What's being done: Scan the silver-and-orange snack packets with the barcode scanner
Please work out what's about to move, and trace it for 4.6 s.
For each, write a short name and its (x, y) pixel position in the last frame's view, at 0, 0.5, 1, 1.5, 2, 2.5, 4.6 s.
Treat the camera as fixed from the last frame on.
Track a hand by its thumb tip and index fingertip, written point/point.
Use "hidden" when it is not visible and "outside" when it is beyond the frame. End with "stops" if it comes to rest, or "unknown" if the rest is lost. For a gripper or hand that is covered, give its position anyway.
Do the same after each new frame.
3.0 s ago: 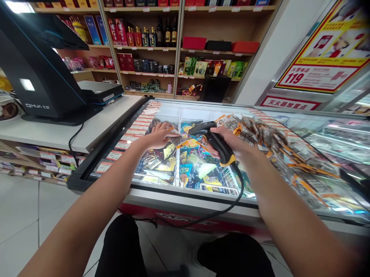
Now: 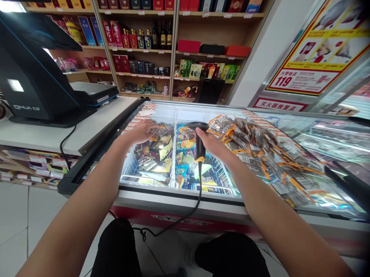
black and yellow barcode scanner: (199, 139) (199, 139) (209, 134) (204, 141) (185, 144) (184, 151) (185, 130)
left hand: (152, 134)/(158, 127) (161, 137)/(164, 130) (200, 154)/(201, 139) (193, 149)/(197, 142) (167, 120)/(167, 126) (183, 123)/(170, 108) (191, 127)/(187, 120)
right hand: (196, 127)/(194, 140) (195, 127)/(193, 140) (202, 121)/(204, 135) (194, 131)/(200, 142) (178, 150)/(187, 149) (199, 126)/(218, 97) unknown

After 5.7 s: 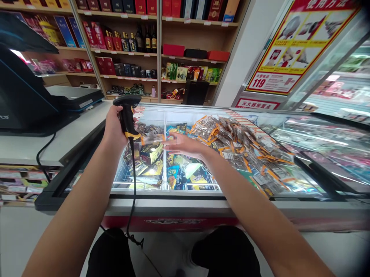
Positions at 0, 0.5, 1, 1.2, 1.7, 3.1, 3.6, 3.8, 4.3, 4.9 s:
black and yellow barcode scanner: (127, 115) (149, 126) (159, 134) (159, 134) (163, 134) (152, 127) (158, 131) (165, 136) (165, 133) (152, 126)
silver-and-orange snack packet: (151, 139) (118, 127) stops
silver-and-orange snack packet: hidden (194, 141) (193, 145) (191, 145) (191, 139) (156, 153) hidden hidden hidden hidden
silver-and-orange snack packet: hidden (209, 167) (209, 167) (209, 167) (209, 167) (209, 167) (187, 146) (199, 130) (197, 134) (165, 153)
left hand: (123, 106)/(132, 108) (150, 119)/(151, 120) (162, 127)/(161, 128) (163, 127)/(160, 128) (165, 130)/(165, 127) (153, 120)/(152, 120) (160, 126)/(160, 124) (167, 134)/(169, 129) (165, 134)/(169, 127) (154, 122)/(152, 119)
right hand: (166, 146)/(166, 134) (191, 146)/(197, 146) (192, 154)/(190, 139) (188, 151)/(190, 140) (186, 142)/(189, 132) (186, 156)/(182, 149) (188, 137)/(197, 139) (196, 124)/(207, 128) (198, 123)/(202, 128) (178, 142)/(176, 140)

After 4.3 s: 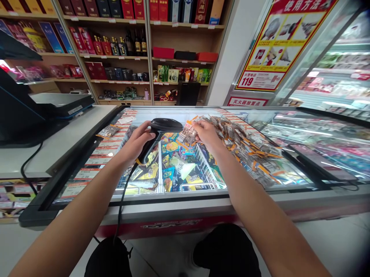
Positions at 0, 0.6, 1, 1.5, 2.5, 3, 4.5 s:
black and yellow barcode scanner: (155, 135) (142, 129) (147, 132) (157, 137) (158, 137) (148, 130) (153, 133)
silver-and-orange snack packet: (188, 135) (157, 156) (145, 172) hidden hidden hidden hidden
silver-and-orange snack packet: hidden hidden (188, 134) hidden hidden (144, 158) hidden
left hand: (155, 136)/(159, 129) (143, 125)/(142, 122) (149, 128)/(147, 123) (160, 136)/(161, 128) (164, 134)/(161, 127) (152, 123)/(148, 120) (159, 128)/(156, 123)
right hand: (189, 123)/(193, 128) (170, 144)/(168, 142) (187, 138)/(188, 131) unknown

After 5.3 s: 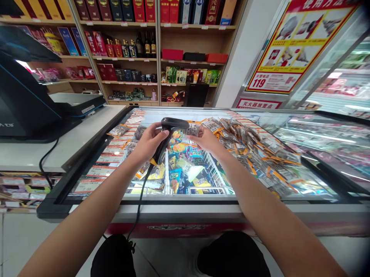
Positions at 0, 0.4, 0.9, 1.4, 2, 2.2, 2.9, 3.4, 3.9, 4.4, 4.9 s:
black and yellow barcode scanner: (166, 135) (161, 133) (162, 133) (162, 134) (171, 138) (172, 140) (171, 140) (160, 133) (161, 132) (166, 137) (173, 148)
silver-and-orange snack packet: (193, 130) (172, 146) (160, 159) (160, 159) hidden hidden hidden hidden hidden hidden hidden
silver-and-orange snack packet: hidden hidden hidden (202, 131) (203, 118) (191, 126) (190, 121) (168, 147) hidden hidden hidden
silver-and-orange snack packet: hidden hidden hidden hidden hidden hidden hidden hidden hidden (206, 137) (198, 133)
left hand: (170, 131)/(168, 127) (166, 127)/(162, 124) (167, 128)/(163, 124) (167, 128)/(163, 125) (176, 135)/(173, 128) (179, 137)/(175, 130) (178, 136)/(174, 131) (165, 126)/(160, 124) (165, 126)/(160, 124) (173, 133)/(170, 129) (180, 148)/(181, 139)
right hand: (186, 136)/(193, 136) (174, 149)/(173, 139) (171, 146)/(167, 139) (202, 133)/(208, 132) (199, 129)/(203, 128) (192, 131)/(198, 130) (189, 133)/(195, 126) (176, 154)/(173, 149) (177, 148)/(173, 145) (206, 141)/(208, 131) (199, 134)/(198, 125)

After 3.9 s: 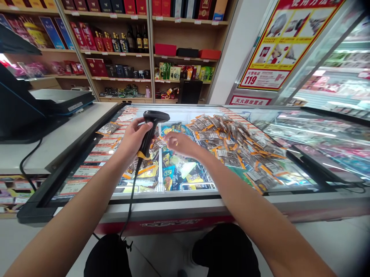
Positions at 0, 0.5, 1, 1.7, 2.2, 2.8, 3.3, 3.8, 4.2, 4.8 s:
black and yellow barcode scanner: (150, 129) (156, 134) (163, 145) (146, 128) (150, 130) (150, 130) (153, 132) (162, 140) (156, 135) (147, 128)
silver-and-orange snack packet: hidden (198, 134) (189, 129) (155, 145) hidden hidden hidden hidden hidden hidden
silver-and-orange snack packet: hidden hidden hidden hidden (194, 131) (178, 135) (180, 132) (185, 126) (178, 133) (154, 146)
left hand: (154, 123)/(150, 121) (162, 130)/(160, 126) (170, 145)/(170, 136) (150, 122)/(147, 119) (153, 124)/(150, 122) (155, 125)/(151, 123) (159, 127)/(155, 123) (168, 140)/(166, 132) (161, 131)/(157, 126) (151, 122)/(148, 119)
right hand: (168, 145)/(165, 143) (198, 137)/(199, 128) (190, 130)/(189, 121) (163, 157)/(161, 146) (184, 139)/(191, 129) (180, 143)/(182, 140) (181, 131)/(183, 129) (184, 127)/(188, 126) (179, 135)/(181, 134) (163, 145)/(161, 140)

